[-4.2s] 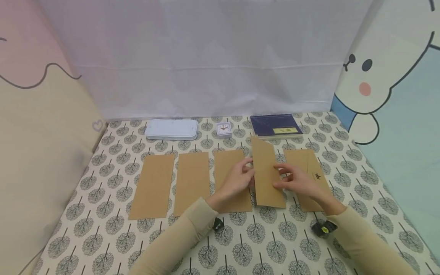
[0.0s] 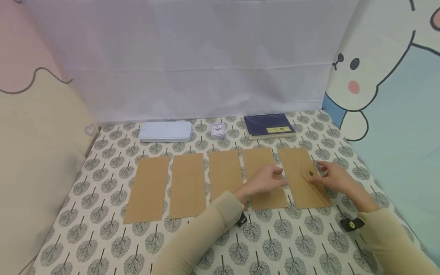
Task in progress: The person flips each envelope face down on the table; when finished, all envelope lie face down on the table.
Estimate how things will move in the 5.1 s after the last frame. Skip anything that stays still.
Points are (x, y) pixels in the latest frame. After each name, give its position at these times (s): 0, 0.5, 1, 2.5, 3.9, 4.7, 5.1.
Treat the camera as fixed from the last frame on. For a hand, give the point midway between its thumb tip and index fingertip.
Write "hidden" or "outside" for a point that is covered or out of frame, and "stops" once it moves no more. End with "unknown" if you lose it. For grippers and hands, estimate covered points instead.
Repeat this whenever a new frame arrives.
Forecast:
left hand: (285, 176) (290, 179) (294, 183) (299, 167) (294, 164) (296, 183) (294, 188)
right hand: (311, 172) (314, 173) (313, 173) (302, 173) (300, 167) (306, 171) (306, 172)

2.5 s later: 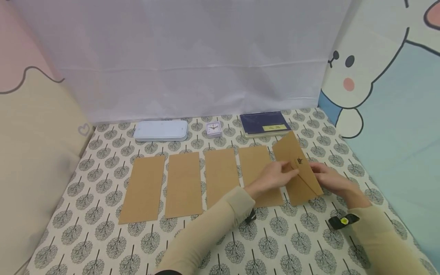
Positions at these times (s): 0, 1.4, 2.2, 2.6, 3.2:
left hand: (294, 165) (290, 162) (291, 181) (290, 186) (289, 185)

